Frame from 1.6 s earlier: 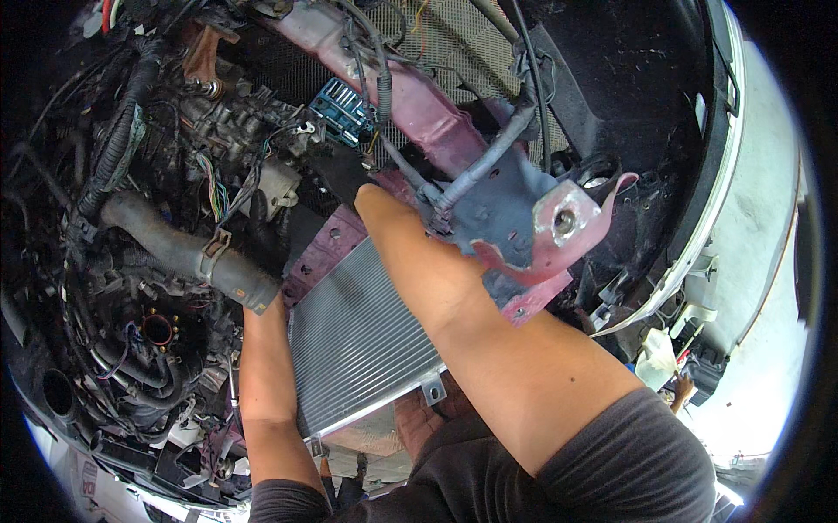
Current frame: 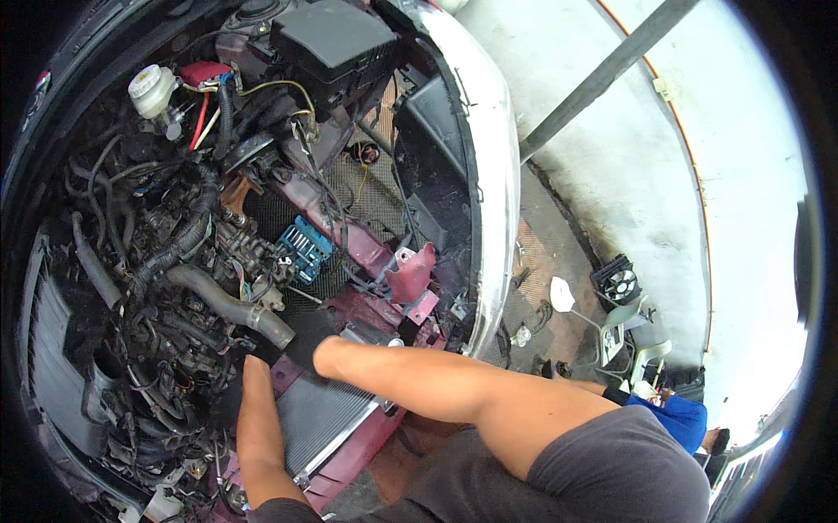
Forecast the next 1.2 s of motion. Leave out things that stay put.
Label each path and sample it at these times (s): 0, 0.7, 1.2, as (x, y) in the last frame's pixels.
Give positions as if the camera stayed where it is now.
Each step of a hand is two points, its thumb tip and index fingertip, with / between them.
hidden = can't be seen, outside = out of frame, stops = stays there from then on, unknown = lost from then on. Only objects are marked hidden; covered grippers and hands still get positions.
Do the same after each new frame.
right hand: (293, 342)/(298, 340) (468, 121)/(475, 118) (495, 63)/(487, 66)

